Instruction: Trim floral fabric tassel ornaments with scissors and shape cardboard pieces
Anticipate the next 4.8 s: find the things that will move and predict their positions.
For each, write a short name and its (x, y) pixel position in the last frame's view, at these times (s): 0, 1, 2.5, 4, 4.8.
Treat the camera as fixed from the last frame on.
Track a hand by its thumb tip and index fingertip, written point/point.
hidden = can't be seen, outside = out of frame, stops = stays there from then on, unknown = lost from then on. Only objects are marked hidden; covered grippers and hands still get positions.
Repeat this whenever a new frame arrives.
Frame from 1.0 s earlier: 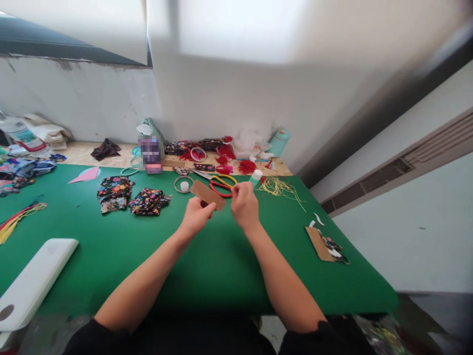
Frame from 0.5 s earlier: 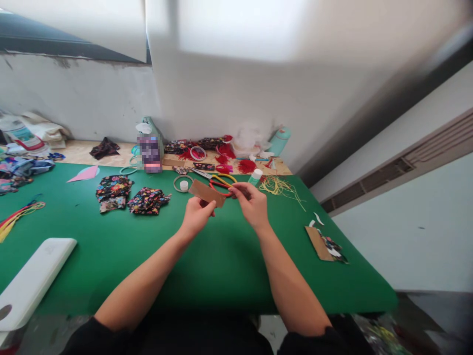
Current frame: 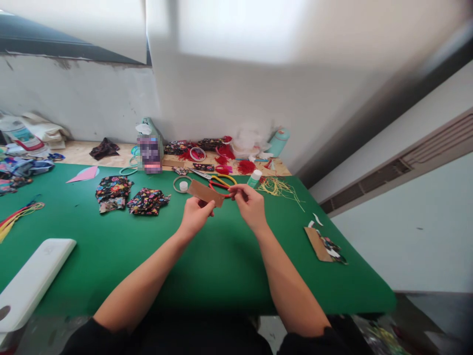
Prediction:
right hand: (236, 191)/(229, 190) (236, 191)/(232, 197) (220, 196)/(218, 199) stops

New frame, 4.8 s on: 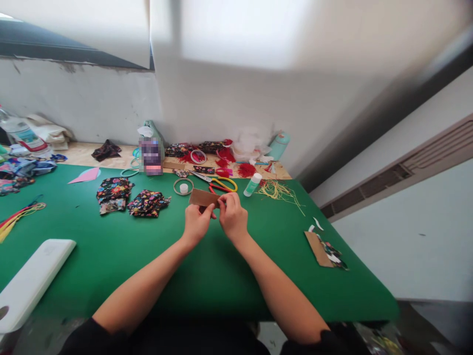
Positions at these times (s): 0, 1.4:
right hand: (221, 199)/(219, 200) (225, 195)/(230, 201)

